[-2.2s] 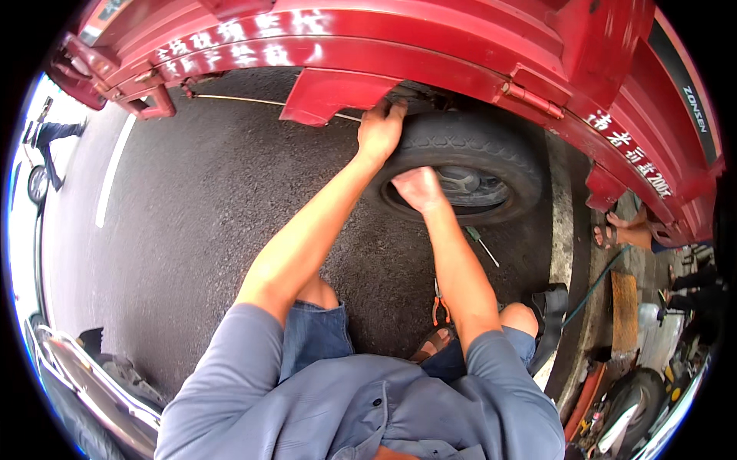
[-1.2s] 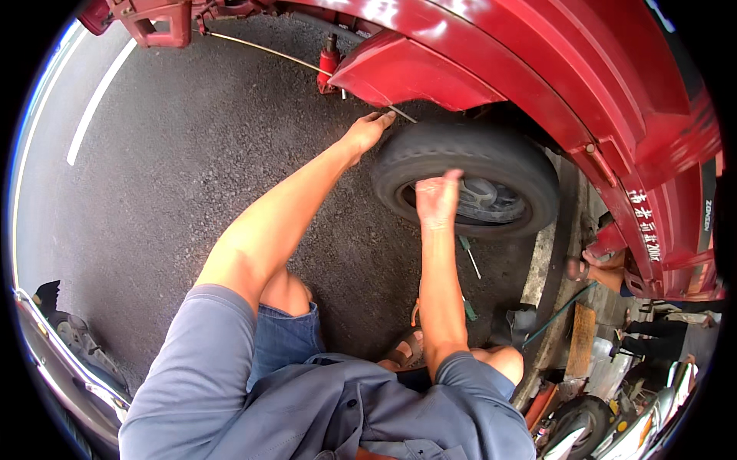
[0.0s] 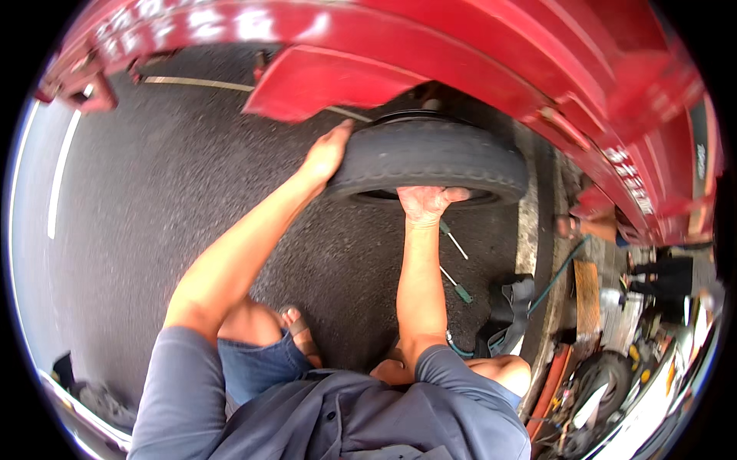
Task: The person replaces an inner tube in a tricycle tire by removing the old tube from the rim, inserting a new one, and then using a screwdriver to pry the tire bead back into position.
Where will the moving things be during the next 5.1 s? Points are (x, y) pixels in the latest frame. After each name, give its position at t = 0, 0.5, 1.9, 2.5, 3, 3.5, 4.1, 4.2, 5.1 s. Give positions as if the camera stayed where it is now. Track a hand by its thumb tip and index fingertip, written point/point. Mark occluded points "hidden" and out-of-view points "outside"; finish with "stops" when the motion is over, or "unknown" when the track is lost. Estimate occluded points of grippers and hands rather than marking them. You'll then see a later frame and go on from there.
left hand: (346, 123)/(348, 126) (353, 115)/(362, 124) (338, 116)/(341, 117) (341, 123)/(349, 134) (332, 120)/(334, 131) (325, 111)/(326, 113) (399, 71)/(379, 79) (392, 73)/(372, 75) (362, 76)/(354, 93)
right hand: (463, 201)/(437, 148) (350, 187)/(352, 165) (336, 194)/(340, 178) (352, 192)/(349, 165) (417, 223)/(418, 205) (437, 212)/(438, 204) (502, 198)/(519, 187) (494, 197)/(518, 170) (518, 190)/(534, 166)

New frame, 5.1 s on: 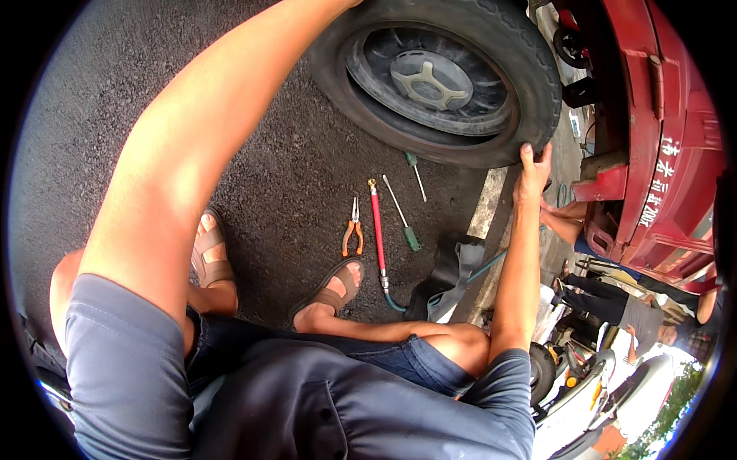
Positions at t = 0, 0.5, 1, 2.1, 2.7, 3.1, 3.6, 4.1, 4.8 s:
black tire on a grey wheel rim: (435, 76) (435, 78) (457, 94) (434, 75) (434, 75) (425, 66) (458, 82) (481, 98) (476, 74)
long green-handled screwdriver: (402, 215) (402, 215) (402, 215) (411, 188) (351, 139) (416, 94) (424, 87) (422, 126) (585, 160)
left hand: outside outside (468, 22)/outside (462, 2)/outside (495, 22)/outside (474, 14)/outside (455, 38)/outside (460, 47)/outside (500, 23)/outside
right hand: (524, 143)/(540, 131) (529, 136)/(544, 127) (524, 125)/(542, 127) (404, 188)/(405, 189) (336, 142)/(336, 136) (399, 80)/(374, 83) (411, 77)/(383, 98) (424, 101)/(397, 101) (567, 101)/(574, 99)

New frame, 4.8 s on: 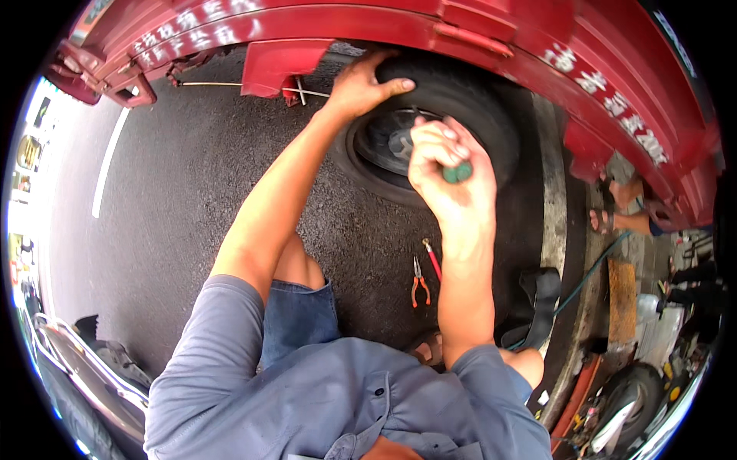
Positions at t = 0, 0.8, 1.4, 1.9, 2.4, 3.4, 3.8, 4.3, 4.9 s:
black tire on a grey wheel rim: (426, 132) (426, 134) (426, 160) (429, 160) (434, 162) (432, 133) (425, 134) (432, 132) (431, 135)
long green-handled screwdriver: (444, 159) (436, 172) (427, 190) (439, 188) (437, 217) (401, 162) (401, 154) (394, 153) (390, 155)
left hand: (412, 88)/(394, 52) (414, 109)/(405, 63) (337, 145)/(358, 140) (340, 148)/(359, 145) (340, 142)/(359, 134) (385, 106)/(389, 53) (387, 102)/(390, 58) (387, 100)/(385, 54) (388, 98)/(386, 66)
right hand: (450, 119)/(437, 118) (443, 166)/(431, 164) (426, 183)/(423, 170) (435, 176)/(434, 164) (432, 207)/(429, 203) (409, 167)/(405, 163) (404, 162)/(405, 155) (398, 169)/(407, 155) (408, 150)/(399, 145)

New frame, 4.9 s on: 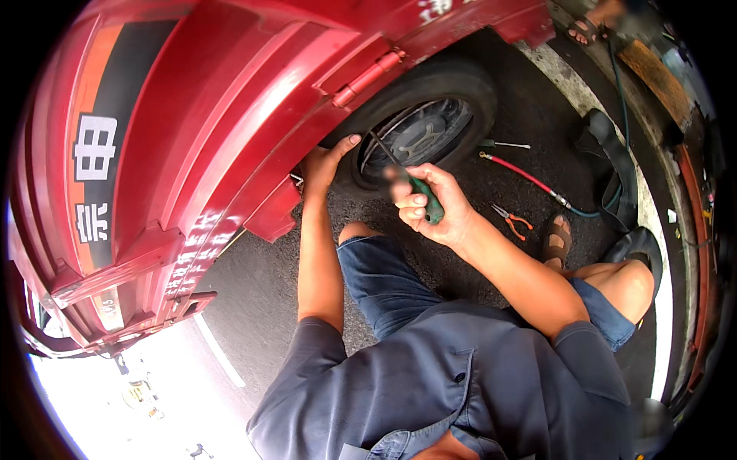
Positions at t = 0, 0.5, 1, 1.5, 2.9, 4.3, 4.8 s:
black tire on a grey wheel rim: (412, 127) (426, 124) (420, 132) (423, 133) (427, 123) (405, 131) (405, 131)
long green-handled screwdriver: (403, 172) (360, 165) (325, 165) (331, 171) (326, 160) hidden (323, 145)
left hand: (357, 139)/(327, 116) (357, 144)/(345, 121) (329, 149)/(316, 132) (325, 154)/(313, 141) (376, 152)/(365, 137) (290, 124)/(222, 116) (266, 112)/(229, 108)
right hand: (411, 168)/(403, 174) (351, 136)/(357, 145) (322, 128)/(319, 134) (336, 141)/(329, 142) (331, 112)/(322, 112) (285, 151)/(267, 163) (596, 109)/(601, 115)

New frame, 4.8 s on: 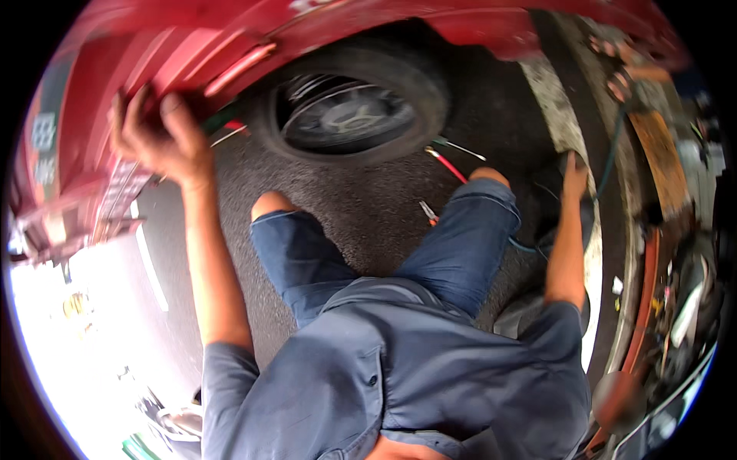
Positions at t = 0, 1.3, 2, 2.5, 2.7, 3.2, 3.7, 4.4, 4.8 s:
flat black rubber inner tube: (564, 201) (466, 198) (467, 183) (379, 184) (295, 167) (274, 175) (315, 127) (302, 153) (305, 150)
air hose with red end: (450, 168) (435, 161) (448, 176) stops
left hand: (173, 92)/(148, 85) (184, 94)/(151, 89) (176, 93)/(152, 90) (185, 93)/(156, 88) (209, 83)/(175, 80) (209, 90)/(187, 91) (216, 95)/(201, 83) (232, 121)/(248, 105) (230, 129)/(239, 117)
right hand: (571, 152)/(576, 160) (425, 176)/(429, 181) (426, 180)/(429, 175) (377, 155)/(369, 142) (282, 145)/(276, 129) (257, 121)/(261, 106) (271, 97)/(283, 92) (272, 98)/(268, 101) (285, 108)/(280, 117)

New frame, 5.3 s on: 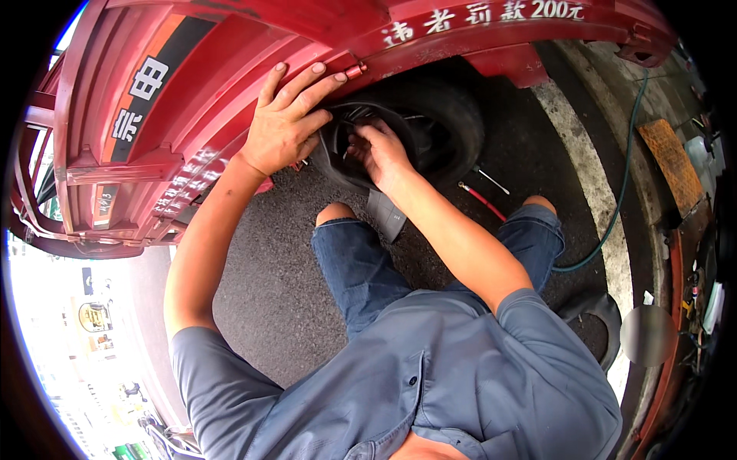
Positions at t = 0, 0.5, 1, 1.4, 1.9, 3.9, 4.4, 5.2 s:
flat black rubber inner tube: (371, 159) (380, 159) (380, 159) (382, 172) (429, 219) (401, 174) stops
left hand: (310, 130)/(321, 121) (316, 131)/(324, 122) (324, 125)/(335, 114) (329, 125)/(335, 115) (337, 112)/(367, 94) (344, 106)/(350, 86) (316, 109)/(302, 84) (289, 105)/(262, 81)
right hand: (358, 119)/(353, 121) (468, 180)/(460, 184) (577, 221)/(586, 217) (360, 120)/(355, 91) (430, 172)/(419, 153) (374, 117)/(360, 109) (371, 113)/(360, 107) (363, 123)/(365, 122)

